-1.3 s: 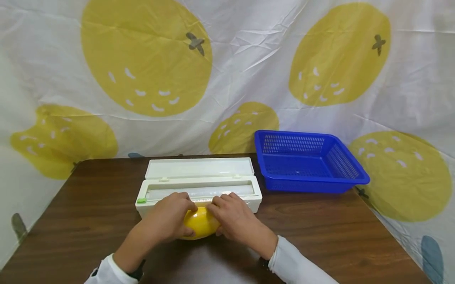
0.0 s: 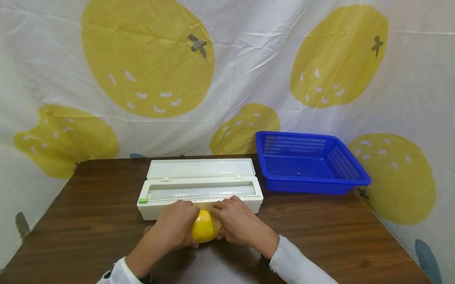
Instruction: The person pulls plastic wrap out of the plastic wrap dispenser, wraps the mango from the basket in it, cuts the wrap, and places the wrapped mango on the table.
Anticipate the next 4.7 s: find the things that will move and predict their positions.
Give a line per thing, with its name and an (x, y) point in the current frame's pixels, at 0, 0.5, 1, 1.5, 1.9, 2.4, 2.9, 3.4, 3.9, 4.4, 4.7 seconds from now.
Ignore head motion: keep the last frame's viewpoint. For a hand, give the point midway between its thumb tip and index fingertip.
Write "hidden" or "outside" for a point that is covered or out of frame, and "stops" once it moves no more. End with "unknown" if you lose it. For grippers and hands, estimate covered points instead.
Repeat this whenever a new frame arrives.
yellow mango: (203, 226) (205, 226) (202, 225) (201, 225) (201, 225) (201, 225) (200, 226) (198, 227) (198, 227) (199, 232) (200, 235)
sheet of clear plastic wrap: (203, 220) (206, 222) (203, 220) (201, 220) (201, 220) (201, 220) (200, 221) (197, 222) (197, 222) (197, 224) (196, 226)
left hand: (194, 226) (193, 215) (192, 219) (192, 225) (194, 225) (196, 224) (196, 223) (197, 219) (198, 222) (194, 208) (174, 196)
right hand: (211, 219) (210, 220) (209, 218) (210, 224) (211, 223) (211, 223) (211, 223) (208, 218) (209, 219) (215, 223) (215, 227)

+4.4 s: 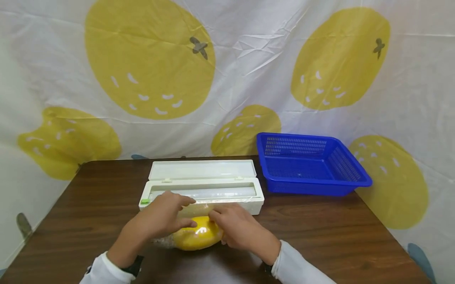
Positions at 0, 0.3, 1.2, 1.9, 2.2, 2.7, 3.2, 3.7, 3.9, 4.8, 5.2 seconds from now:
green slide cutter: (145, 201) (145, 201) (145, 201) (145, 201) (145, 201) (143, 201) (144, 202) (147, 201) (149, 201) (169, 200) (182, 200)
left hand: (195, 209) (175, 197) (163, 198) (159, 200) (159, 199) (158, 198) (155, 199) (156, 198) (155, 199) (159, 200) (159, 199)
right hand: (216, 224) (216, 228) (215, 216) (161, 194) (153, 191) (150, 198) (149, 199) (152, 201) (152, 201) (171, 195) (185, 194)

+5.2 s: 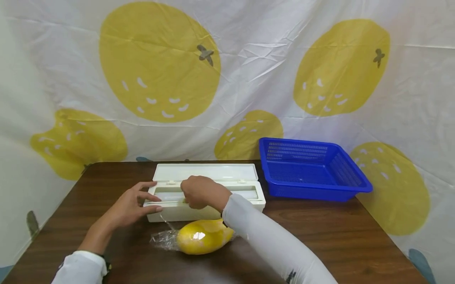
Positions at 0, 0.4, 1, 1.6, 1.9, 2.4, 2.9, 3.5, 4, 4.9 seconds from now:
sheet of clear plastic wrap: (200, 229) (200, 229) (200, 229) (200, 229) (200, 229) (200, 229) (200, 229) (200, 229) (200, 229) (210, 234)
green slide cutter: (186, 201) (203, 200) (209, 200) (212, 199) (228, 199) (239, 199) (254, 198) (260, 198) (260, 198) (262, 201)
right hand: (189, 196) (204, 197) (210, 197) (215, 197) (230, 196) (239, 196) (253, 194) (260, 194) (252, 190) (212, 203)

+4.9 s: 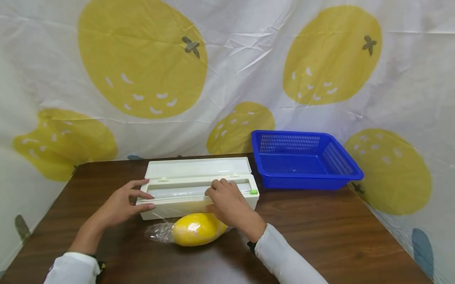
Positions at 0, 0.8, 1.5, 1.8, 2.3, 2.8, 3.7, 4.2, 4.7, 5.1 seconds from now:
yellow mango: (200, 229) (200, 229) (202, 229) (203, 228) (206, 225) (211, 213) (214, 195) (216, 193) (219, 187) (224, 180)
sheet of clear plastic wrap: (196, 222) (196, 228) (201, 227) (201, 226) (206, 222) (212, 213) (216, 195) (217, 193) (219, 187) (224, 180)
left hand: (157, 199) (157, 197) (197, 220) (196, 224) (200, 220) (204, 211) (212, 183) (219, 191) (218, 185) (219, 180)
right hand: (204, 197) (210, 200) (211, 211) (211, 215) (207, 201) (205, 199) (215, 193) (213, 191) (218, 184) (224, 167)

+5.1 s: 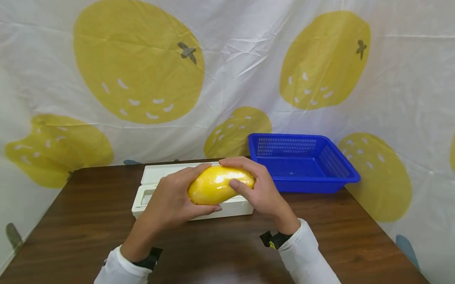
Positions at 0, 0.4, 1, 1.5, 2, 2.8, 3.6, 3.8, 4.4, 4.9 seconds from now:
yellow mango: (220, 185) (227, 184) (234, 185) (231, 185) (218, 185) (216, 182) (203, 181) (205, 181) (209, 180) (219, 175)
sheet of clear plastic wrap: (220, 185) (227, 184) (234, 185) (231, 185) (218, 185) (216, 182) (203, 181) (205, 181) (209, 180) (219, 175)
left hand: (215, 185) (218, 184) (225, 185) (221, 185) (211, 184) (201, 166) (178, 160) (181, 161) (186, 161) (201, 171)
right hand: (220, 171) (241, 159) (247, 163) (242, 162) (217, 171) (219, 170) (212, 169) (213, 168) (217, 166) (226, 163)

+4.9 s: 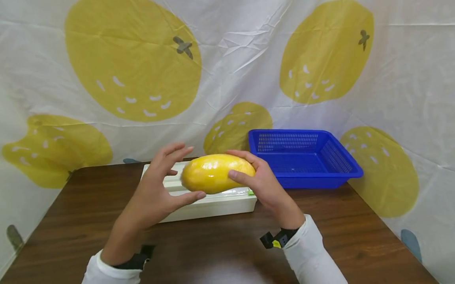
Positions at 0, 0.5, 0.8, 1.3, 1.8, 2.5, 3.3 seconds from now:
yellow mango: (217, 174) (211, 178) (208, 179) (208, 183) (214, 203) (216, 231) (215, 235)
sheet of clear plastic wrap: (217, 174) (211, 178) (208, 179) (208, 183) (214, 203) (216, 231) (215, 235)
left hand: (198, 170) (197, 179) (194, 179) (195, 183) (201, 201) (203, 229) (202, 231)
right hand: (224, 161) (224, 164) (231, 174) (230, 180) (232, 198) (232, 225) (228, 226)

